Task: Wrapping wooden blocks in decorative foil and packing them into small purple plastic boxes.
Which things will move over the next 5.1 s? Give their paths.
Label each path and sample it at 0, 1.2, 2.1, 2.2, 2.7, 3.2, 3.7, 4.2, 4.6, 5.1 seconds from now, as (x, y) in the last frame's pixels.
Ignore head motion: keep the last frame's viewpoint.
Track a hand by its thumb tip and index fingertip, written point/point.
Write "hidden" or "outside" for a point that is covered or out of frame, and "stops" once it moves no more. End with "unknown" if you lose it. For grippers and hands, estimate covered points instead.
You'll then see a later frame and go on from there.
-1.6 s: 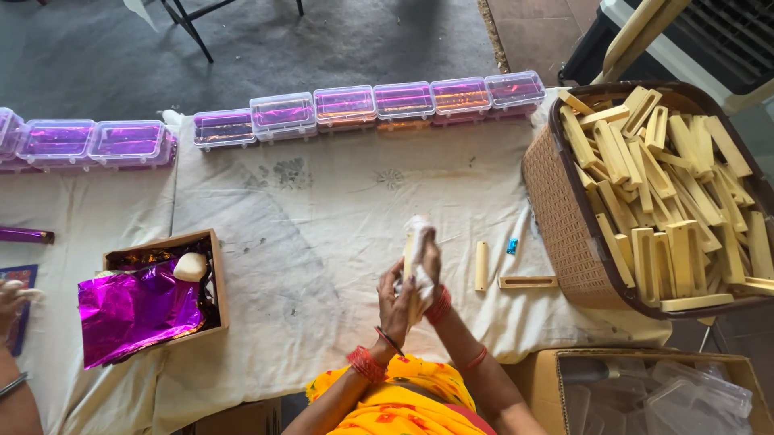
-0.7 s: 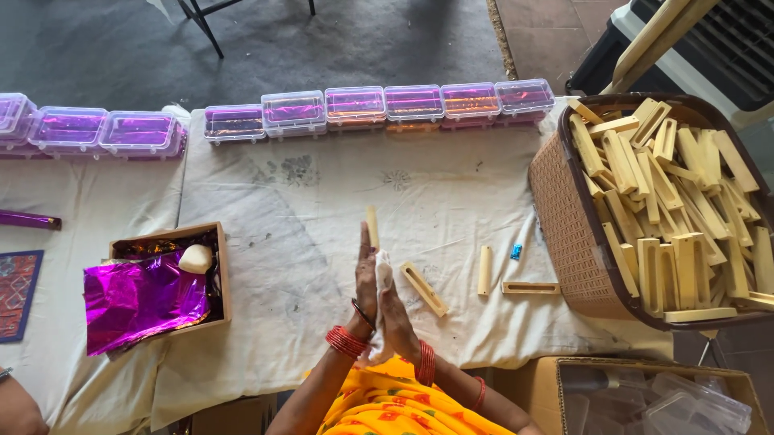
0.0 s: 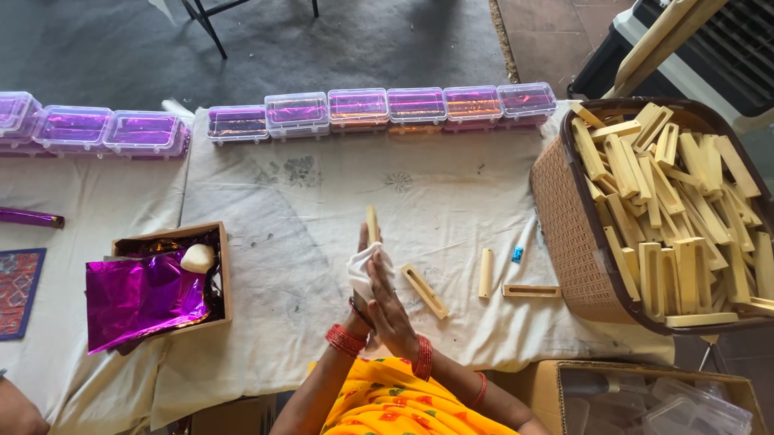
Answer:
slotted wooden block: (373, 227) (331, 264) (321, 280) stops
slotted wooden block: (424, 292) (424, 292) (392, 269) (378, 265) (386, 257) (405, 235) (360, 236) (380, 238) (408, 254) hidden
white wiping cloth: (366, 272) (426, 318) (401, 296) (387, 292) (398, 272) (393, 277) (375, 326) (387, 270) (410, 235) (393, 245)
left hand: (376, 258)/(363, 225) (344, 276)/(324, 257) (380, 264)/(372, 244) (371, 258)/(370, 238) (381, 262)/(383, 239) (425, 301)/(399, 231) (355, 235)/(351, 214) (375, 248)/(373, 223) (405, 265)/(403, 238) (383, 262)/(403, 248)
right hand: (376, 297)/(375, 261) (439, 282)/(436, 269) (406, 283)/(397, 275) (392, 295)/(384, 284) (389, 286)/(393, 260) (405, 256)/(419, 227) (393, 301)/(391, 286) (388, 307)/(383, 279) (414, 264)/(421, 234) (404, 288)/(402, 260)

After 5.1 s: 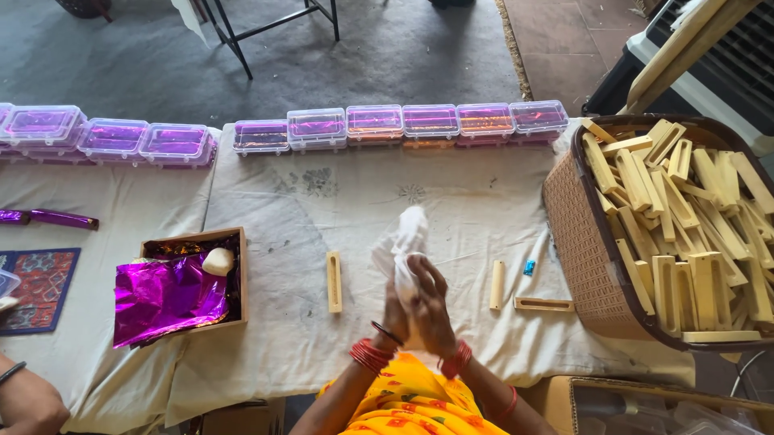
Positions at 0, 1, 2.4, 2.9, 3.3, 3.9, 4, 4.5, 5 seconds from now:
slotted wooden block: hidden hidden hidden hidden (377, 227) (419, 238) (396, 234) (377, 231) (400, 240)
white wiping cloth: (403, 251) (392, 252) (389, 245) (373, 244) (402, 299) (405, 289) (391, 282) (397, 285) (396, 295)
left hand: (394, 269)/(414, 257) (401, 271)/(393, 247) (400, 270)/(411, 253) (391, 258)/(390, 239) (367, 253)/(374, 237) (400, 273)/(395, 252) (398, 271)/(394, 250) (390, 267)/(387, 243) (404, 276)/(396, 254)
right hand: (413, 293)/(411, 266) (422, 286)/(417, 257) (410, 282)/(407, 258) (406, 305)/(399, 283) (441, 289)/(424, 291) (429, 266)/(429, 236) (411, 282)/(416, 247) (450, 284)/(436, 279) (420, 301)/(414, 286)

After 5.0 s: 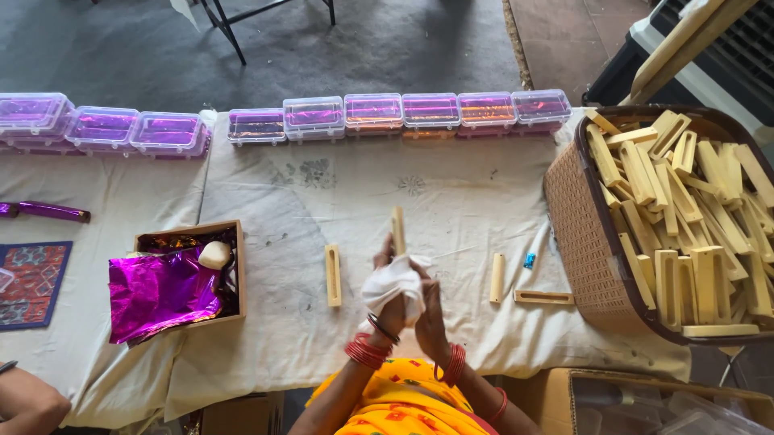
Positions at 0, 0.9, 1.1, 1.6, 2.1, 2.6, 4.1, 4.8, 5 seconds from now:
slotted wooden block: (398, 233) (373, 204) (393, 217) (440, 227) (410, 224) (409, 221) hidden (395, 218) (402, 230)
white wiping cloth: (394, 288) (375, 270) (401, 278) (413, 265) (392, 274) (393, 269) (390, 261) (388, 267) (423, 245)
left hand: (402, 269)/(394, 246) (413, 285)/(411, 283) (401, 268)/(406, 257) (425, 279)/(416, 244) (384, 272)/(408, 259) (441, 295)/(438, 257) (378, 265)/(391, 248) (395, 264)/(409, 250) (400, 260)/(414, 241)
right hand: (419, 294)/(412, 279) (413, 291)/(405, 292) (442, 266)/(443, 259) (432, 260)/(447, 239) (405, 299)/(417, 282) (425, 278)/(451, 258) (409, 274)/(413, 245) (405, 285)/(415, 253) (421, 264)/(429, 237)

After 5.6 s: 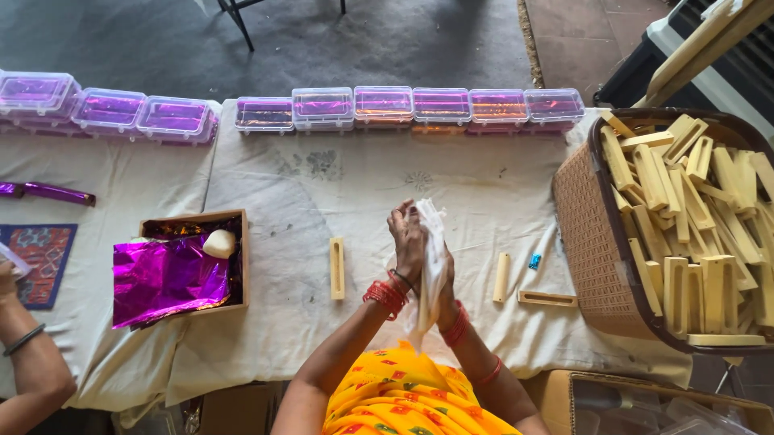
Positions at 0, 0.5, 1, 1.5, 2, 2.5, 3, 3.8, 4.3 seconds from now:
slotted wooden block: (426, 259) (439, 284) (453, 270) (454, 234) (454, 199) hidden hidden (385, 237) (376, 250)
white wiping cloth: (429, 260) (458, 222) (464, 221) (471, 226) (443, 256) (465, 218) (454, 220) (473, 277) (485, 257)
left hand: (411, 209)/(409, 202) (448, 234)/(451, 222) (452, 219)/(457, 201) (443, 208)/(457, 199) (439, 208)/(453, 192) (451, 233)/(451, 214) (454, 240)/(462, 227) (388, 253)/(380, 235) (380, 257)/(384, 244)
right hand: (444, 250)/(430, 231) (464, 232)/(456, 220) (487, 207)/(477, 193) (478, 228)/(475, 212) (454, 261)/(452, 241) (484, 218)/(473, 207) (468, 219)/(475, 200) (507, 276)/(506, 273) (493, 317)/(498, 288)

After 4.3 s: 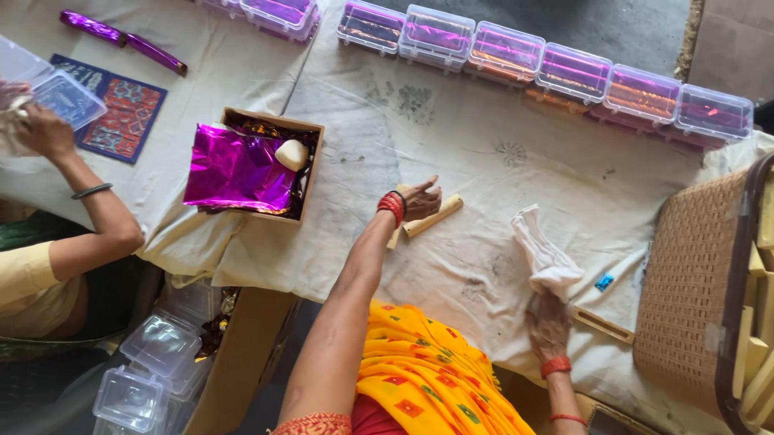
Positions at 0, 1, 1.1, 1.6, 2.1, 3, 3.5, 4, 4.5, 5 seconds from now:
white wiping cloth: (543, 251) (547, 233) stops
slotted wooden block: (603, 325) (580, 324) (579, 322) (582, 319) (587, 311) (581, 316) stops
left hand: (428, 212)/(438, 200) (369, 225)/(371, 210) (363, 231)/(367, 214) (360, 236)/(363, 220) (359, 241)/(363, 225) (344, 240)/(350, 227) (339, 248)/(342, 233) (340, 250)/(342, 236) (337, 250)/(338, 235) (347, 240)/(340, 225)
right hand: (526, 312)/(543, 286) (571, 325)/(577, 309) (569, 320)/(574, 302) (560, 299)/(567, 285) (532, 316)/(550, 296) (637, 409)/(667, 424) (559, 434)/outside outside outside outside

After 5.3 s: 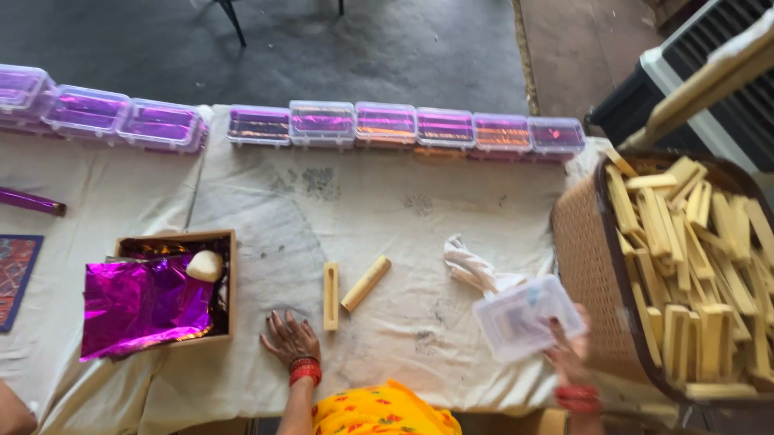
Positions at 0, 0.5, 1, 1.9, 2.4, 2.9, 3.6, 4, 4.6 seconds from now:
slotted wooden block: (365, 284) (365, 284) (365, 284) (365, 284) (373, 282) (406, 324) stops
empty clear plastic box: (528, 318) (401, 194) (383, 198) (405, 183) (394, 174) stops
purple foil sheet: (146, 303) (146, 303) (146, 303) (146, 303) (146, 303) (146, 303) (156, 295) (157, 307) (185, 281)
left hand: (304, 319)/(289, 309) (305, 317)/(291, 304) (304, 316)/(290, 302) (315, 317)/(301, 308) (315, 315)/(299, 302) (264, 310)/(257, 304) (105, 336)/(85, 348) (106, 359)/(94, 369) (171, 282)/(167, 286)
right hand: (552, 339)/(574, 307) (428, 219)/(435, 216) (418, 232)/(420, 222) (406, 203)/(409, 204) (376, 305)/(368, 277) (428, 342)/(431, 314) (431, 352)/(431, 327) stops

